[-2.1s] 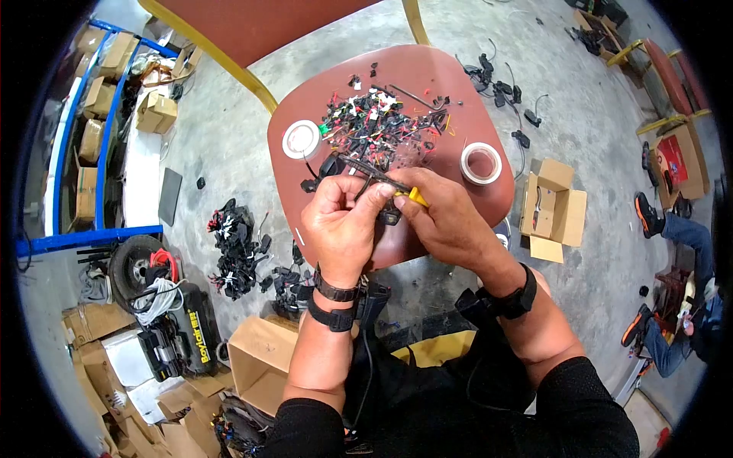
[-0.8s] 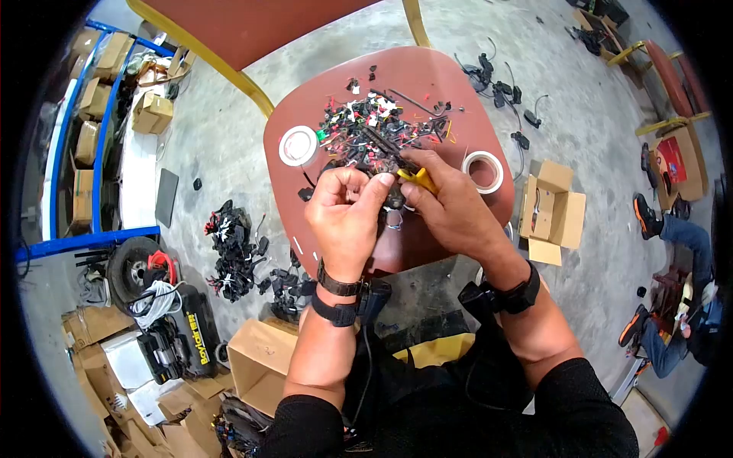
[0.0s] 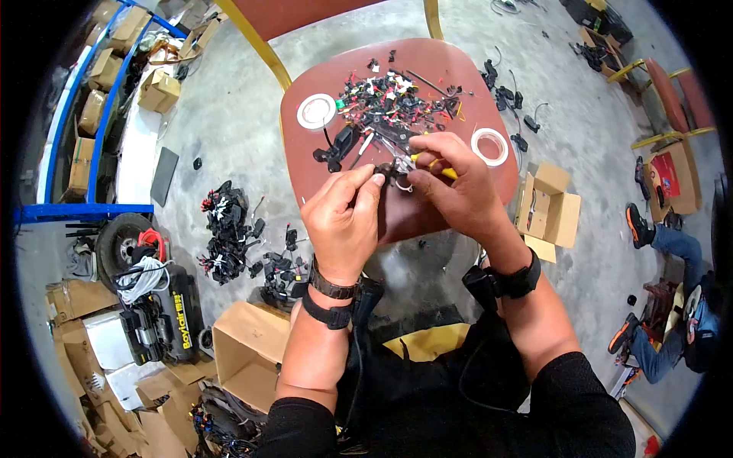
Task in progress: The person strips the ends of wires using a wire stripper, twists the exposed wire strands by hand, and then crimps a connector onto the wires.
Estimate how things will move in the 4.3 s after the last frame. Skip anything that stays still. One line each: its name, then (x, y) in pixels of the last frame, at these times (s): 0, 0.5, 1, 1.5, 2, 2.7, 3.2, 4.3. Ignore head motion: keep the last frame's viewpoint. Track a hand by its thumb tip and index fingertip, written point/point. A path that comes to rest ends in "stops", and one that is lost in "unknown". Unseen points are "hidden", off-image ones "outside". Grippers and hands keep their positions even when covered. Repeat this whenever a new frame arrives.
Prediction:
yellow-handled wire stripper: (412, 147) (428, 135) stops
black switch assembly with cable: (384, 174) (401, 184) (405, 199) (403, 211) (408, 199) (426, 201) stops
left hand: (372, 179)/(369, 169) (402, 195)/(399, 188) (397, 185)/(396, 180) (405, 188)/(405, 185) (412, 198)/(409, 192) (409, 196)/(408, 186) (411, 194)/(411, 184) (417, 201)/(413, 191)
right hand: (416, 178)/(416, 142) (419, 185)/(413, 159) (444, 149)/(436, 130) (413, 185)/(405, 149) (423, 181)/(413, 163) (421, 167)/(400, 151) (426, 163)/(408, 153) (426, 165)/(409, 155)

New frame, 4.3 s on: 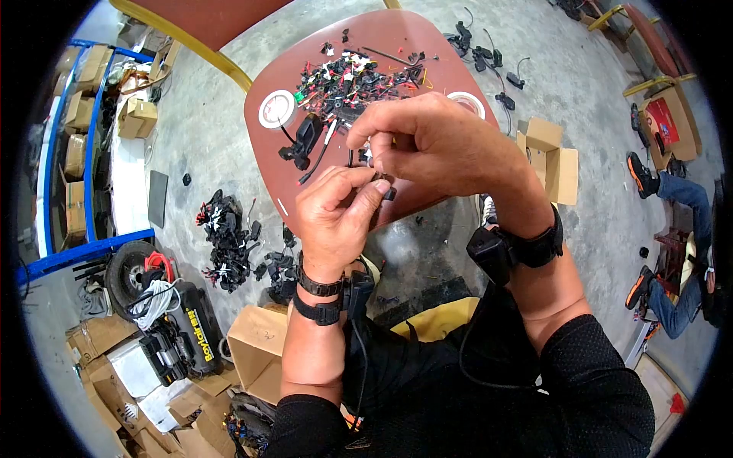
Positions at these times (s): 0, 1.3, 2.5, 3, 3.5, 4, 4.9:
black switch assembly with cable: (386, 189) (383, 203) (394, 187) (395, 199) (383, 208) (381, 186) (381, 191)
left hand: (383, 185)/(377, 176) (377, 188)/(375, 181) (379, 180)/(374, 170) (385, 182)/(375, 181) (376, 176)/(371, 173) (371, 173)/(370, 163) (372, 180)/(368, 173)

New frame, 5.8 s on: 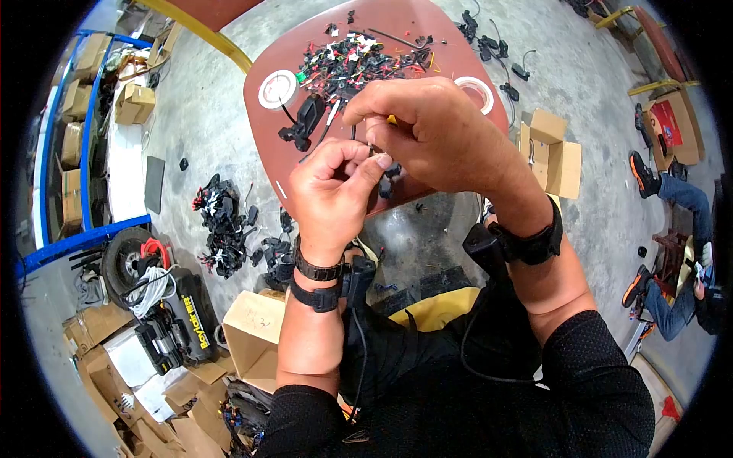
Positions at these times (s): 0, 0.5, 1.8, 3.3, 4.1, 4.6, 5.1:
black switch assembly with cable: (387, 179) (387, 183) (386, 187) (387, 187) (384, 200) (389, 193) (390, 210)
left hand: (383, 158)/(372, 159) (383, 163)/(369, 163) (373, 161)/(361, 160) (376, 157)/(362, 161) (349, 163)/(338, 169) (363, 177)/(364, 166) (374, 188)/(375, 170)
right hand: (379, 124)/(361, 118) (379, 127)/(367, 123) (370, 140)/(344, 116) (377, 131)/(360, 124) (368, 145)/(343, 135) (386, 190)/(359, 151) (409, 193)/(399, 180)

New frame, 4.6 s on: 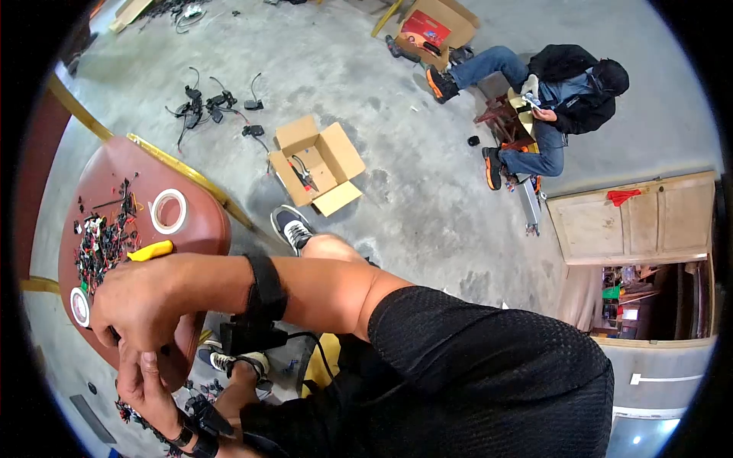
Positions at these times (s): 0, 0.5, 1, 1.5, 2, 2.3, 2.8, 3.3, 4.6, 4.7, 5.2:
black switch assembly with cable: (164, 349) (179, 355) (183, 364) (164, 360) (150, 360) (143, 342) (150, 341) (165, 358) (159, 370) (159, 368) (159, 360)
left hand: (146, 350)/(143, 339) (160, 348)/(151, 335) (154, 348)/(151, 344) (144, 334)/(143, 340) (136, 332)/(134, 338) (136, 334)/(131, 333) (152, 342)/(147, 337) (155, 333)/(152, 339) (143, 364)/(147, 357) (145, 363)/(147, 357) (147, 359)/(147, 356)
right hand: (150, 359)/(122, 345) (174, 338)/(166, 331) (145, 362)/(141, 346) (130, 340)/(122, 341) (121, 329)/(98, 324) (120, 322)/(93, 316) (137, 317)/(119, 324) (123, 319)/(121, 329) (127, 349)/(101, 346) (127, 347)/(104, 346) (127, 336)/(107, 343)

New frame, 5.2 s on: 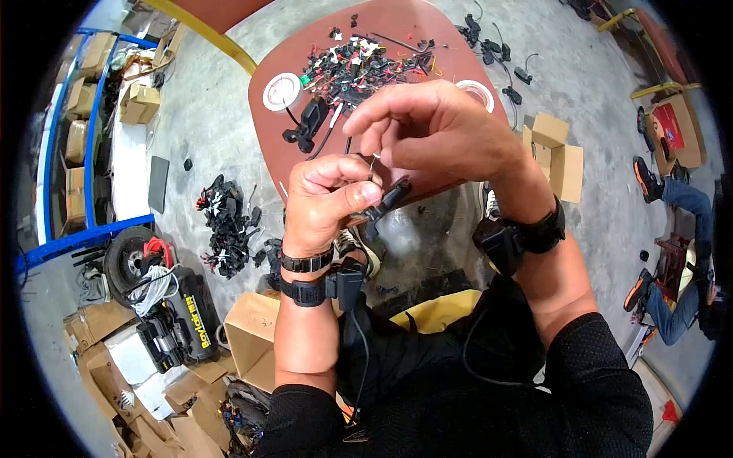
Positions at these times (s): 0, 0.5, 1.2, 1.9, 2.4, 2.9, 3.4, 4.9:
black switch assembly with cable: (388, 199) (394, 187) (375, 211) (387, 198) (371, 203) (370, 196) (373, 198) (303, 205)
short black sleeve tube: (348, 144) (348, 144) (348, 144) (348, 144) (348, 144) (348, 144) (348, 144) (323, 139)
left hand: (377, 188)/(373, 184) (387, 194)/(380, 189) (382, 172)/(375, 170) (372, 182)/(370, 177) (373, 165)/(361, 164) (370, 161)/(360, 159) (373, 172)/(366, 164) (283, 179)/(274, 178)
right hand: (386, 151)/(352, 136) (380, 164)/(359, 156) (386, 118)/(370, 102) (372, 155)/(350, 142) (388, 157)/(378, 124) (370, 147)/(349, 131) (371, 146)/(355, 135) (351, 134)/(341, 128)

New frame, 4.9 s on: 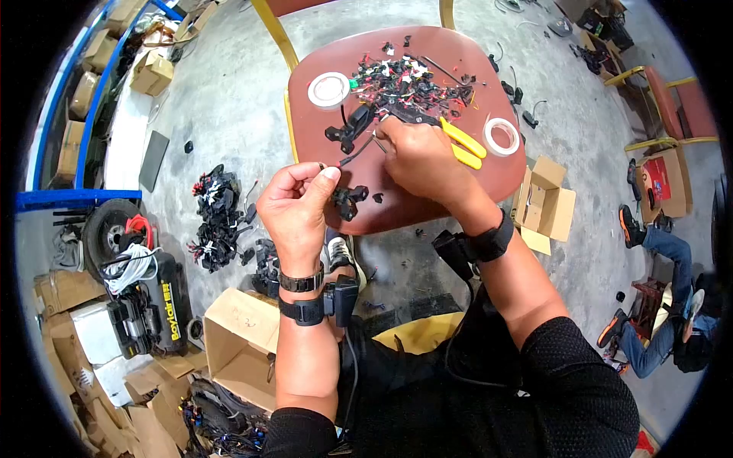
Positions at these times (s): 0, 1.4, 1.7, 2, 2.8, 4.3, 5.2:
black switch assembly with cable: (348, 200) (430, 154) (419, 162) (409, 158) (412, 162) (419, 160) (418, 161)
short black sleeve tube: (379, 142) (428, 120) hidden hidden hidden hidden (416, 129)
left hand: (334, 171)/(322, 168) (413, 127)/(409, 120) (405, 142)/(405, 136) (406, 145)/(406, 138) (411, 139)/(414, 134) (412, 145)/(413, 137) (410, 147)/(407, 137)
right hand: (397, 144)/(389, 137) (435, 134)/(424, 124) (426, 146)/(417, 134) (422, 154)/(416, 138) (421, 152)/(423, 134) (430, 148)/(429, 135) (427, 144)/(428, 126)

